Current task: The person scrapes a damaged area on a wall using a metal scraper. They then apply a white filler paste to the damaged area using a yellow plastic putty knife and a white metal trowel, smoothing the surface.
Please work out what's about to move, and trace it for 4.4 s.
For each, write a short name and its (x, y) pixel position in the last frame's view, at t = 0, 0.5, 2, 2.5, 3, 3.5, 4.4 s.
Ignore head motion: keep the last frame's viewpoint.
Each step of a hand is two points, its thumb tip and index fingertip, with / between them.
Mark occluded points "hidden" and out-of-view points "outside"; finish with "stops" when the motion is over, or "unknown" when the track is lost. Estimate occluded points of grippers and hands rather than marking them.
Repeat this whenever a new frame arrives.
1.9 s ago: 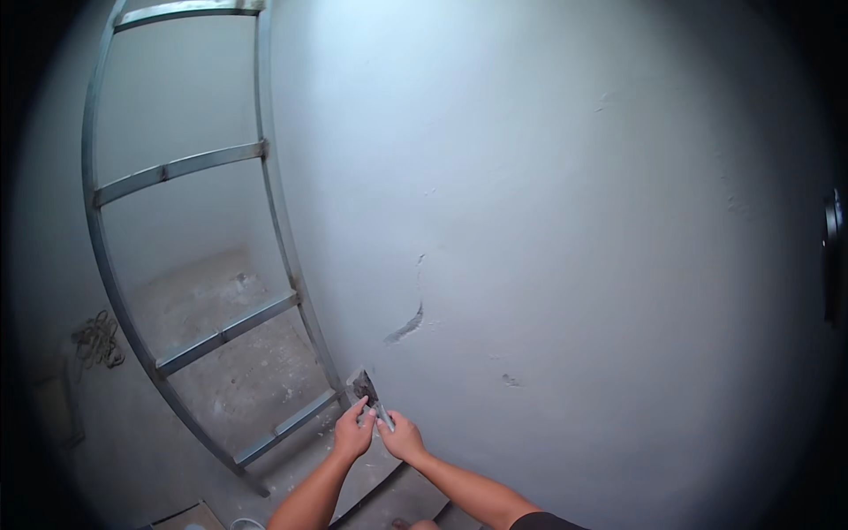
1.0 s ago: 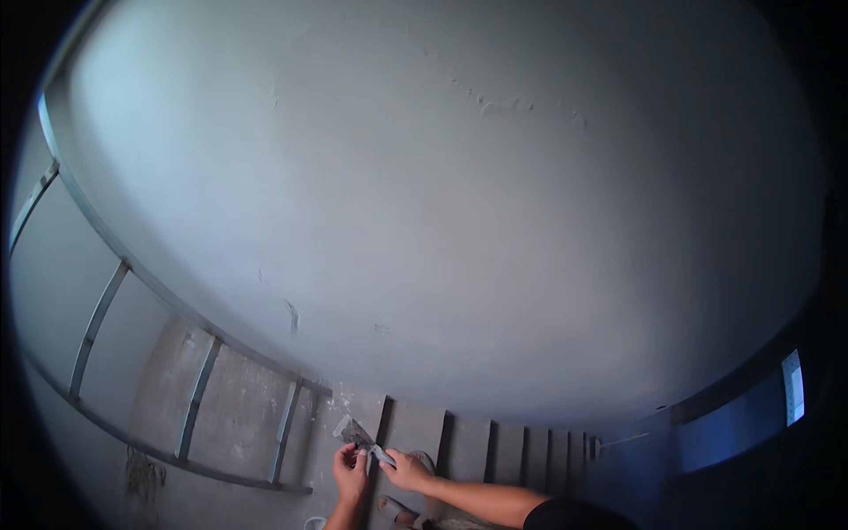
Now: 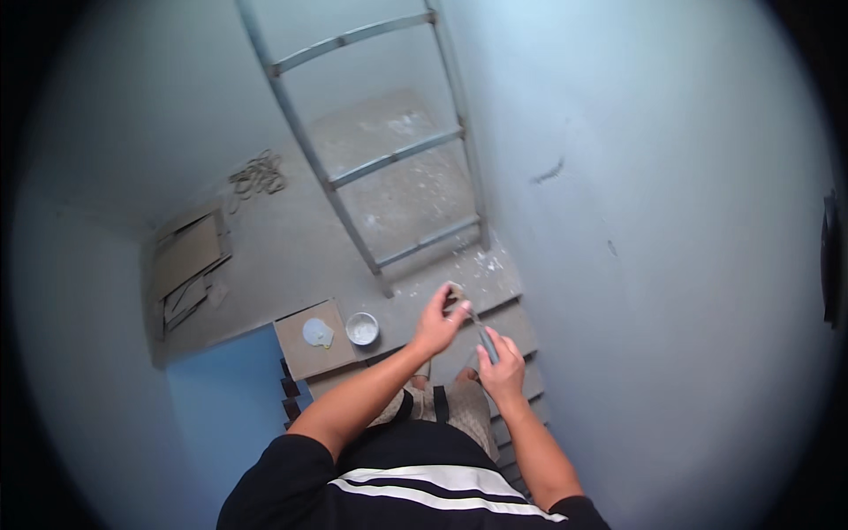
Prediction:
metal scraper with gray handle: (478, 326) (468, 322) (450, 319) (434, 299) (438, 300) (427, 298) (427, 298)
yellow plastic putty knife: hidden hidden (326, 341) (326, 341) (317, 341) (327, 311) (433, 282)
white flat trowel: (323, 337) (323, 337) (323, 337) (323, 337) (324, 333) (338, 308) (447, 274)
left hand: (465, 305)/(452, 284) (455, 312)/(444, 293) (385, 372)/(385, 374) (339, 357)/(333, 363) (333, 344)/(333, 348) (345, 318)/(343, 320) (428, 293)/(429, 296)
right hand: (483, 348)/(490, 329) (480, 351)/(487, 331) (455, 335)/(468, 332) (437, 314)/(445, 311) (443, 312)/(451, 303) (375, 318)/(374, 312) (454, 280)/(451, 280)

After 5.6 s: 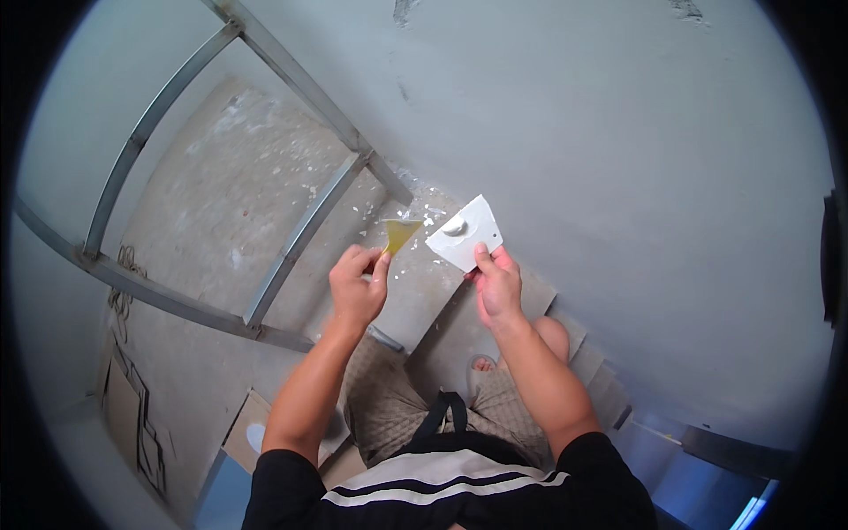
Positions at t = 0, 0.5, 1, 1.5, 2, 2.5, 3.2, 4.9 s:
yellow plastic putty knife: (398, 235) (442, 244) (480, 223) (470, 208) (515, 219) (518, 181) (598, 163) (543, 172)
white flat trowel: (465, 235) (489, 230) (503, 241) (589, 202) (693, 3) (655, 25) (656, 122) outside
left hand: (389, 260)/(389, 255) (419, 258)/(425, 262) (438, 230)/(445, 217) (440, 224)/(440, 219) (493, 240)/(492, 235) (497, 213)/(500, 207) (556, 175)/(556, 183) (497, 180)/(503, 173)
right hand: (478, 244)/(469, 236) (483, 245)/(481, 245) (507, 248)/(493, 243) (588, 218)/(573, 207) (720, 59)/(720, 34) (653, 52)/(655, 28) (667, 149)/(642, 159) (680, 26)/outside

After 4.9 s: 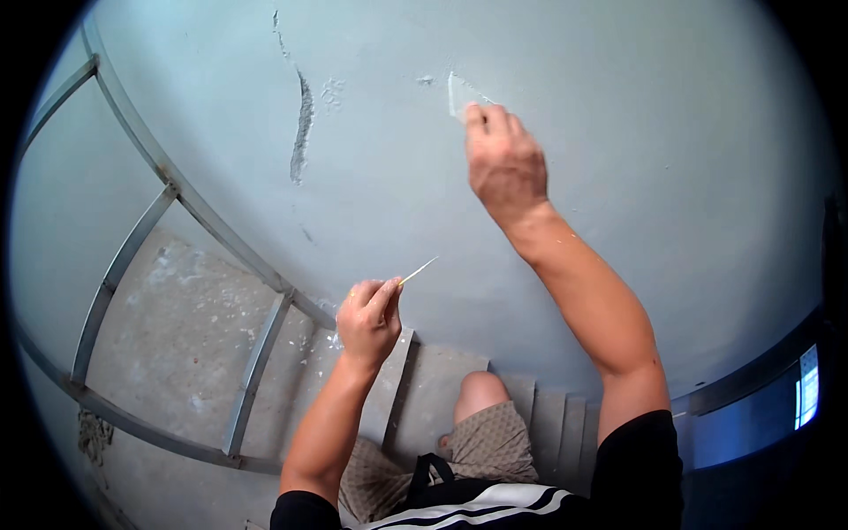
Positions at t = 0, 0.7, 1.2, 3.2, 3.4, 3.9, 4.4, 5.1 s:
yellow plastic putty knife: (416, 272) (392, 266) (423, 257) (400, 282) (413, 272) (398, 235) (412, 255) (420, 288)
white flat trowel: (466, 98) (430, 152) (467, 210) (443, 158) (468, 190) (446, 263) (481, 214) (466, 107)
left hand: (395, 286)/(396, 280) (386, 289)/(385, 286) (407, 274)/(415, 277) (388, 303)/(388, 301) (399, 296)/(405, 296) (392, 264)/(395, 261) (390, 273)/(392, 266) (403, 306)/(404, 300)
right hand: (483, 130)/(478, 110) (454, 185)/(463, 193) (481, 220)/(474, 237) (464, 179)/(457, 166) (481, 195)/(478, 217) (465, 264)/(459, 273) (504, 218)/(490, 226) (472, 137)/(463, 118)

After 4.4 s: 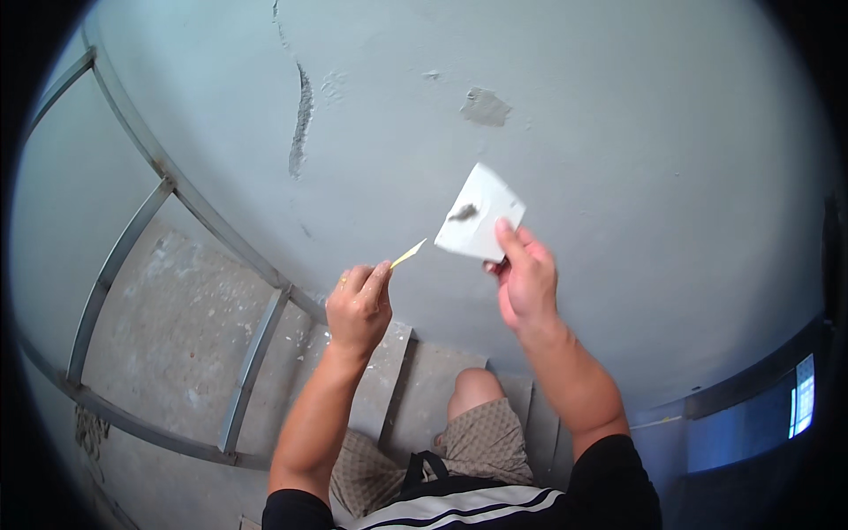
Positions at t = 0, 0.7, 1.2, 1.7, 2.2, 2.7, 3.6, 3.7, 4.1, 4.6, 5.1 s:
yellow plastic putty knife: (408, 254) (416, 287) (412, 279) (388, 245) (398, 258) (405, 296) (393, 310) (393, 311) stops
white flat trowel: (480, 215) (467, 105) (456, 195) (440, 267) (470, 227) (516, 137) (488, 112) (491, 109) (477, 101) (487, 102) (513, 162)
left hand: (386, 272)/(388, 265) (399, 305)/(400, 299) (398, 301)/(405, 299) (384, 272)/(383, 265) (372, 271)/(375, 261) (387, 311)/(388, 306) (378, 328)/(377, 322) stops
right hand: (503, 219)/(489, 227) (472, 136)/(463, 116) (469, 200)/(465, 213) (456, 268)/(451, 275) (493, 234)/(483, 230) (521, 145)/(535, 151) (500, 122)/(500, 133) (502, 116)/(503, 130) (490, 111)/(494, 135) (501, 114)/(511, 141) (533, 189)/(532, 192)

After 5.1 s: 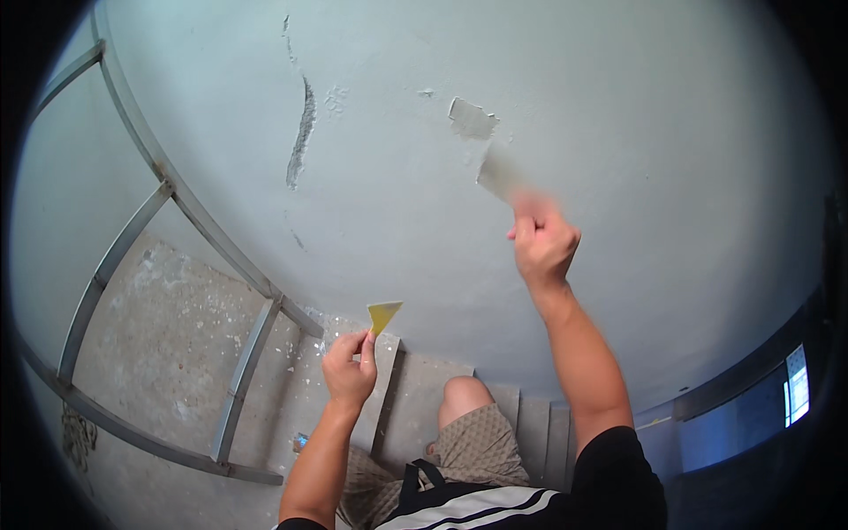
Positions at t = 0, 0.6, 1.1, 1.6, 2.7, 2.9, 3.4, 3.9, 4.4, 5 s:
yellow plastic putty knife: (382, 317) (412, 304) (417, 293) (410, 288) (401, 315) (396, 316) (391, 311) (384, 289) (396, 289) (405, 313)
white flat trowel: (502, 175) (464, 251) (456, 266) (451, 282) (453, 114) (442, 139) (436, 253) (420, 288) (431, 282) (469, 106)
left hand: (370, 336)/(368, 332) (397, 327)/(405, 329) (402, 312)/(409, 314) (380, 296)/(390, 282) (385, 330)/(386, 325) (382, 332)/(382, 326) (380, 332)/(387, 331) (375, 307)/(381, 307) (367, 300)/(373, 287) (388, 329)/(388, 321)
right hand: (521, 199)/(520, 201) (476, 262)/(484, 237) (460, 287)/(466, 267) (468, 288)/(454, 279) (484, 141)/(474, 126) (474, 163)/(466, 150) (453, 251)/(446, 247) (432, 292)/(426, 287) (448, 287)/(435, 283) (494, 132)/(489, 118)

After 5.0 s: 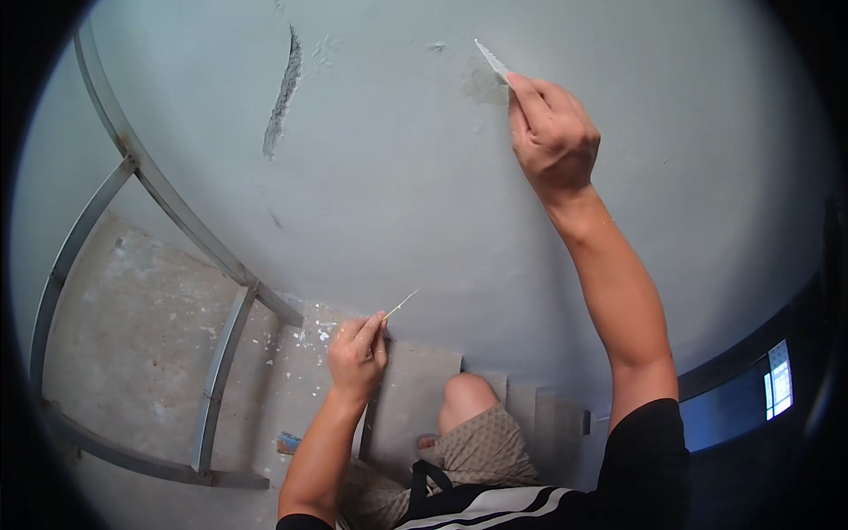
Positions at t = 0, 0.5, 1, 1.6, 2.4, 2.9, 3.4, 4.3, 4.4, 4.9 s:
yellow plastic putty knife: (400, 305) (390, 312) (379, 301) (386, 277) (383, 297) (391, 317) (372, 313) (371, 287) (371, 285) (372, 316)
white flat trowel: (493, 62) (471, 83) (455, 183) (425, 275) (483, 114) (421, 35) (380, 148) (403, 287) (407, 283) (483, 36)
left hand: (381, 323)/(381, 314) (373, 330)/(375, 323) (372, 326)/(376, 324) (378, 302)/(385, 300) (367, 315)/(366, 308) (377, 335)/(377, 329) (365, 338)/(366, 334) (337, 310)/(343, 291) (334, 310)/(343, 288) (353, 334)/(352, 327)
right hand: (520, 95)/(516, 78) (484, 115)/(476, 96) (471, 187)/(462, 193) (433, 284)/(425, 284) (495, 134)/(492, 131) (459, 63)/(451, 60) (426, 172)/(422, 162) (421, 289)/(408, 289) (427, 286)/(414, 286) (501, 68)/(502, 49)

